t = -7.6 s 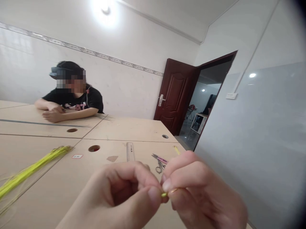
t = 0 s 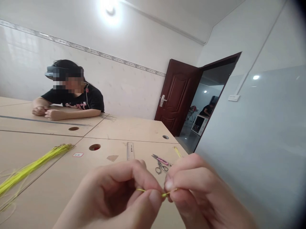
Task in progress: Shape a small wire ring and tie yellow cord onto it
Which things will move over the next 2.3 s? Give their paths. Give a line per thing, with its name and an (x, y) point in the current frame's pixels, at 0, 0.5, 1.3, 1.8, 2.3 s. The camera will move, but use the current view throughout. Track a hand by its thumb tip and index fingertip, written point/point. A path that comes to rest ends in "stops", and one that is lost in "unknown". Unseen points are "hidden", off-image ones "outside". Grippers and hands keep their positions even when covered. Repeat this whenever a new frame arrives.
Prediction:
left hand: (163, 189)/(156, 207) (158, 190)/(156, 206) (156, 187)/(153, 202) (153, 185)/(147, 200) (152, 189)/(152, 203)

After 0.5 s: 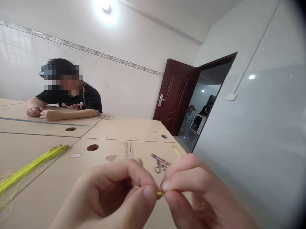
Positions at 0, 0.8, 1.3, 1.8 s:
left hand: (158, 188)/(156, 204) (156, 185)/(153, 200) (152, 184)/(147, 199) (152, 187)/(152, 202)

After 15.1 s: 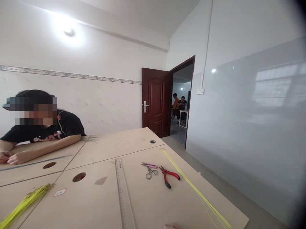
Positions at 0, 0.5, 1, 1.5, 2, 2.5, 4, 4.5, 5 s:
small gold wire ring: hidden hidden (117, 153) (123, 160) (128, 166) (132, 171) (127, 167) stops

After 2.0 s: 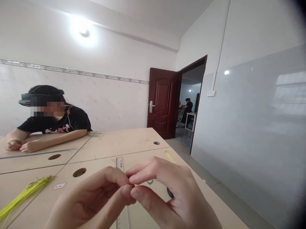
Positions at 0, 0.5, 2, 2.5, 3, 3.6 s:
small gold wire ring: (122, 173) (127, 180) (121, 172) stops
right hand: (133, 191)/(128, 191) (131, 177)/(127, 184) (126, 182)/(125, 186) (128, 181)/(126, 185) (126, 183)/(124, 189) (128, 178)/(121, 175)

